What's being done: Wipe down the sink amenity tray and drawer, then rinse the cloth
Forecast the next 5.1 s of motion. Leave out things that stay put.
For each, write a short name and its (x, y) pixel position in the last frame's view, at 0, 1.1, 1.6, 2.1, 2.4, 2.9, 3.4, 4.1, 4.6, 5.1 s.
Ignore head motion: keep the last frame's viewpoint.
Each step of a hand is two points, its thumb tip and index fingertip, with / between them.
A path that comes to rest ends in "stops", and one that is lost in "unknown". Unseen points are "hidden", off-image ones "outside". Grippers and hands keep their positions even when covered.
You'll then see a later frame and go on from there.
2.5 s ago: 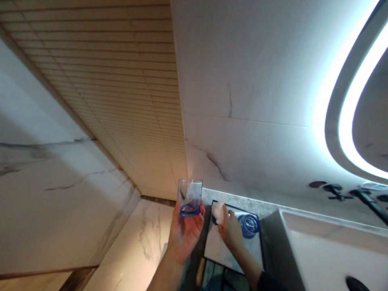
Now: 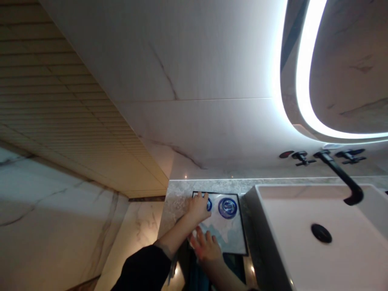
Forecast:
blue drinking glass: (228, 208) (233, 205) (186, 244) (185, 254) (188, 250) (184, 250) (186, 250) (182, 253) (194, 243) (199, 241)
crumpled white cloth: (195, 238) (223, 249) (270, 262) (272, 265) (235, 223) (224, 222) (236, 202) (237, 207) (232, 200) (232, 214)
left hand: (209, 213)/(207, 198) (235, 215)/(232, 195) (185, 247)/(180, 231) (181, 259)/(179, 241) (185, 256)/(183, 240) (182, 253)/(178, 238) (183, 248)/(181, 235) (181, 254)/(177, 240) (193, 247)/(188, 231) (198, 248)/(192, 232)
right hand: (201, 250)/(190, 234) (231, 269)/(217, 248) (258, 254)/(254, 245) (259, 257)/(257, 252) (246, 229)/(232, 215) (233, 234)/(221, 218) (241, 209)/(233, 196) (240, 219)/(236, 202) (238, 216)/(233, 198) (241, 229)/(233, 209)

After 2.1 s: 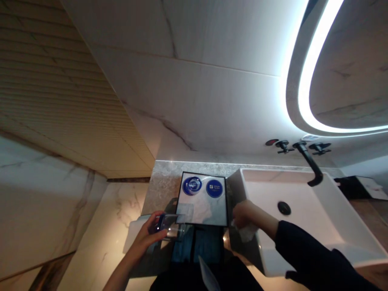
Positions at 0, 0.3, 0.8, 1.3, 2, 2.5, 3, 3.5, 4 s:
blue drinking glass: (169, 226) (172, 223) (169, 223) (170, 222) (166, 225) (179, 216) (184, 214) (222, 186) (218, 186)
crumpled white cloth: (246, 230) (218, 199) (208, 199) (221, 182) (221, 187) (217, 180) (216, 192) (223, 232) (226, 237)
left hand: (167, 229)/(165, 214) (171, 227)/(168, 214) (168, 224)/(164, 212) (169, 220)/(166, 209) (167, 224)/(163, 213) (180, 217)/(175, 205) (185, 218)/(178, 206) (225, 194)/(228, 180) (223, 192)/(224, 178)
right hand: (236, 225)/(235, 222) (228, 204)/(216, 193) (216, 209)/(206, 195) (224, 188)/(219, 177) (223, 196)/(221, 182) (221, 193)/(219, 178) (223, 205)/(217, 188) (232, 251)/(220, 227) (234, 260)/(222, 231)

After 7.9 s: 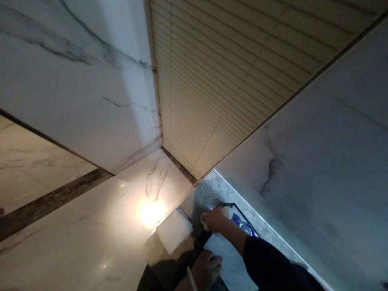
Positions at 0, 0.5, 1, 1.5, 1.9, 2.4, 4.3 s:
blue drinking glass: (244, 229) (244, 229) (253, 233) (275, 257) outside stops
blue drinking glass: (256, 247) (256, 247) (256, 247) (256, 247) (272, 263) outside outside
black amenity box with white marble top: (232, 255) (236, 255) (240, 255) (240, 255) (240, 255) (241, 255) (241, 244)

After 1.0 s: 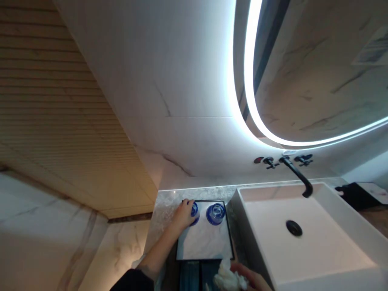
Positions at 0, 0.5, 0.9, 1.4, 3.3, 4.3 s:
blue drinking glass: (193, 211) (197, 213) (205, 212) stops
blue drinking glass: (216, 213) (216, 213) (219, 213) (225, 209) stops
crumpled white cloth: (213, 268) (233, 277) (240, 281) (240, 260) (261, 287) outside
black amenity box with white marble top: (204, 232) (204, 232) (204, 232) (206, 231) (208, 222) (208, 222)
bunch of light blue toiletry packets: hidden hidden hidden (211, 286) (211, 273) (225, 269)
left hand: (194, 216)/(194, 202) (199, 216)/(196, 198) (218, 219)/(221, 204) (191, 243)/(191, 241) (203, 271)/(202, 267) (219, 280)/(213, 262)

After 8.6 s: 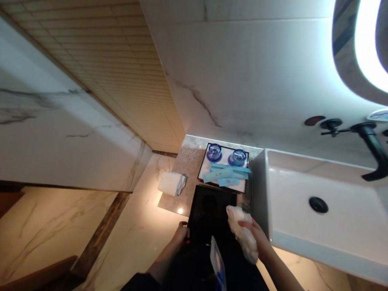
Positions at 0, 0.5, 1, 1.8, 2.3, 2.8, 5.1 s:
crumpled white cloth: (242, 230) (207, 202) (199, 198) (203, 201) (206, 199) hidden (206, 251)
black drawer: (212, 218) (212, 217) (211, 217) (212, 217) (210, 219) (212, 219) (204, 222)
left hand: (190, 230)/(190, 224) (192, 228)/(191, 218) (190, 229)/(190, 215) (191, 231)/(192, 219) (191, 232)/(192, 222) (192, 233)/(192, 226) (196, 221)/(190, 211)
right hand: (238, 222)/(239, 213) (206, 210)/(210, 195) (197, 207)/(194, 191) (202, 210)/(202, 195) (210, 209)/(202, 197) unknown

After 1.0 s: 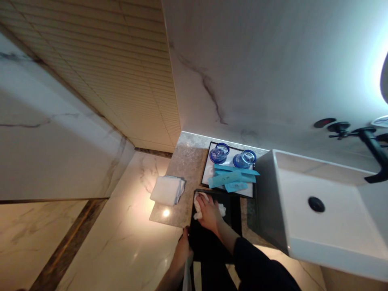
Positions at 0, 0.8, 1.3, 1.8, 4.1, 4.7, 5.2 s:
crumpled white cloth: (203, 206) (208, 209) (212, 206) hidden (219, 273) (235, 263) (217, 222)
black drawer: (216, 226) (219, 227) (217, 229) (221, 229) (218, 239) (215, 230) (213, 230)
left hand: (193, 244)/(191, 226) (196, 247)/(195, 231) (196, 249)/(196, 235) (199, 252)/(197, 242) (208, 240)/(197, 225) (198, 239)/(186, 228) (194, 244)/(185, 227)
right hand: (202, 217)/(197, 198) (208, 220)/(206, 202) (218, 218)/(206, 204) unknown

